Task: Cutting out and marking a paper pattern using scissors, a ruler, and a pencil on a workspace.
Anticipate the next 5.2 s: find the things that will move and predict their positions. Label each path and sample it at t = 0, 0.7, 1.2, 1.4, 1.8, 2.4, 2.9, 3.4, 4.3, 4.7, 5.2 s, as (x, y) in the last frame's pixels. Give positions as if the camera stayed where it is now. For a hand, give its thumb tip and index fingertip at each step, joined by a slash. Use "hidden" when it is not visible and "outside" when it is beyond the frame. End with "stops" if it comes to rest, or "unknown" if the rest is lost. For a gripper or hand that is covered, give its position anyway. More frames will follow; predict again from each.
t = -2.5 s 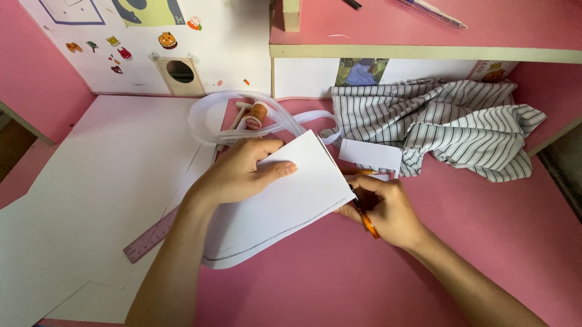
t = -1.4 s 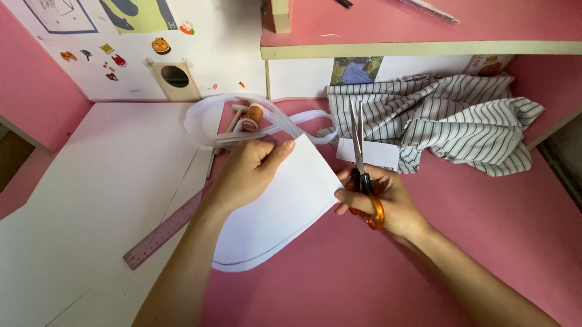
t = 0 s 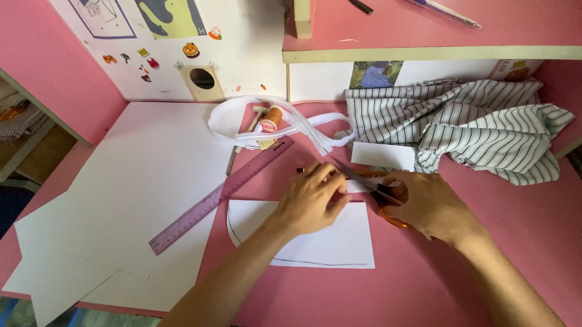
white paper pattern with curved edge: (305, 240) (305, 240) (305, 240) (249, 240) (246, 240) (252, 235) (254, 234) (251, 235) (250, 250) (239, 245) (261, 250)
translucent pink ruler: (218, 197) (230, 177) (337, 258) (339, 265) (341, 264) (343, 262) (343, 262) (343, 261) (345, 261) (327, 249) (312, 231)
yellow pencil: (362, 173) (362, 173) (362, 173) (330, 180) (337, 146) (420, 182) (393, 211) (389, 215) (429, 290) (485, 209) (331, 174)
left hand: (345, 195)/(336, 191) (242, 169)/(237, 155) (313, 207)/(314, 187) (335, 247)/(328, 201) (342, 267)/(329, 198) (344, 264)/(332, 195) (345, 263)/(333, 194) (346, 263)/(333, 195) (348, 266)/(333, 199) (328, 252)/(327, 190) (284, 229)/(278, 191)
right hand: (384, 211)/(382, 190) (341, 215)/(343, 193) (330, 182)/(332, 171) (337, 173)/(337, 169) (344, 146)/(349, 142) (428, 143)/(390, 171) (352, 190)/(365, 202) (349, 193)/(360, 206) (375, 251)/(390, 269) (467, 189)/(459, 224) (336, 207)/(332, 184)

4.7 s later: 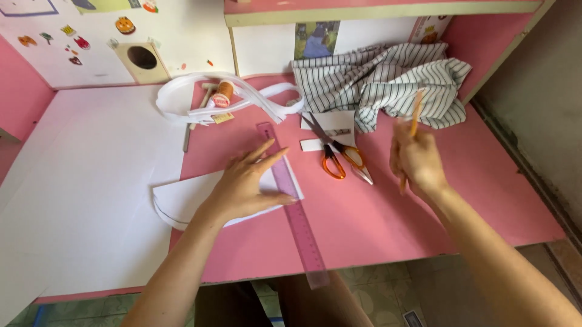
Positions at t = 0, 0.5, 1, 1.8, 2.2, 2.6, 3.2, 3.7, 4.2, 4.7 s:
white paper pattern with curved edge: (209, 194) (232, 208) (230, 216) (222, 158) (244, 142) (238, 144) (230, 142) (232, 140) (236, 141) (236, 140)
orange-handled scissors: (331, 145) (331, 145) (331, 145) (339, 144) (347, 147) (337, 122) (327, 127) (306, 145) (306, 142) (305, 140)
translucent pink ruler: (292, 202) (277, 191) (277, 188) (270, 195) stops
yellow pencil: (411, 138) (287, 135) (274, 171) stops
rectangular white paper scrap: (330, 121) (330, 121) (330, 121) (330, 121) (330, 121) (310, 113) (298, 107) stops
long white paper offcut strip: (313, 145) (313, 145) (313, 145) (313, 145) (326, 154) (327, 141) (336, 135) stops
left hand: (293, 201)/(285, 149) (251, 192)/(240, 160) (257, 207)/(239, 177) (227, 131)/(220, 136) (247, 102)/(230, 121) (241, 105)/(225, 124) (228, 102)/(213, 122) (229, 100)/(212, 121) (234, 96)/(215, 118) (233, 97)/(210, 120)
right hand: (399, 128)/(395, 157) (296, 164)/(290, 145) (261, 197)/(272, 164) (340, 174)/(343, 147) (350, 167)/(350, 151) (346, 141)/(335, 124) (329, 137)/(320, 135) (311, 162)/(296, 154) stops

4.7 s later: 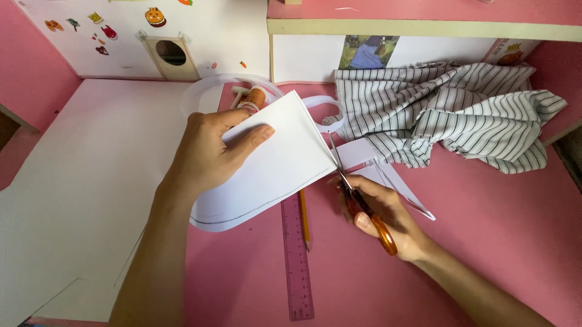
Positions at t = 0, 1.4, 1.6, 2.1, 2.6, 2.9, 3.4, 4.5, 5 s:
white paper pattern with curved edge: (264, 165) (263, 169) (263, 169) (263, 169) (264, 169) (264, 169) (261, 168) (253, 166) (251, 167)
right hand: (359, 217)/(333, 196) (356, 223)/(330, 186) (357, 222)/(329, 185) (358, 226)/(330, 186) (359, 228)/(331, 188) (358, 222)/(331, 184) (351, 218)/(333, 188) (343, 219)/(335, 179) (343, 224)/(336, 186)

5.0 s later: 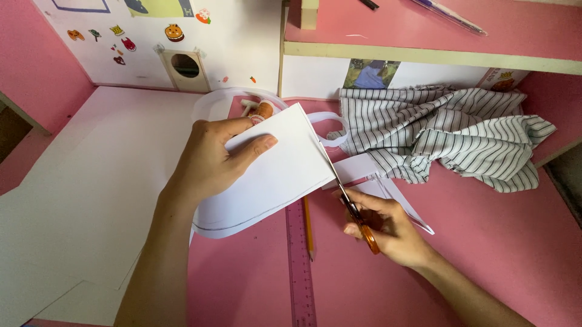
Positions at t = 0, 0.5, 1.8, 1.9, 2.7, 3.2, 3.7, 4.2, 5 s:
white paper pattern with curved edge: (264, 174) (263, 176) (274, 184) (273, 184) (272, 185) (278, 195) (279, 193) (279, 194) (285, 199)
orange-handled scissors: (347, 200) (347, 200) (354, 202) (352, 202) (350, 201) (357, 207) (357, 207) (356, 207) (364, 208)
left hand: (270, 136)/(241, 156) (271, 133)/(245, 155) (281, 148)/(253, 166) (280, 147)/(252, 166) (284, 149)/(241, 157) (296, 159)/(254, 163) (296, 157)/(254, 163) (296, 158)/(253, 162) (303, 165)/(267, 178)
right hand: (346, 234)/(340, 197) (344, 231)/(339, 194) (347, 222)/(340, 187) (345, 222)/(339, 189) (344, 224)/(339, 183) (346, 222)/(339, 185) (345, 221)/(341, 182) (343, 220)/(341, 182) (349, 221)/(339, 186)

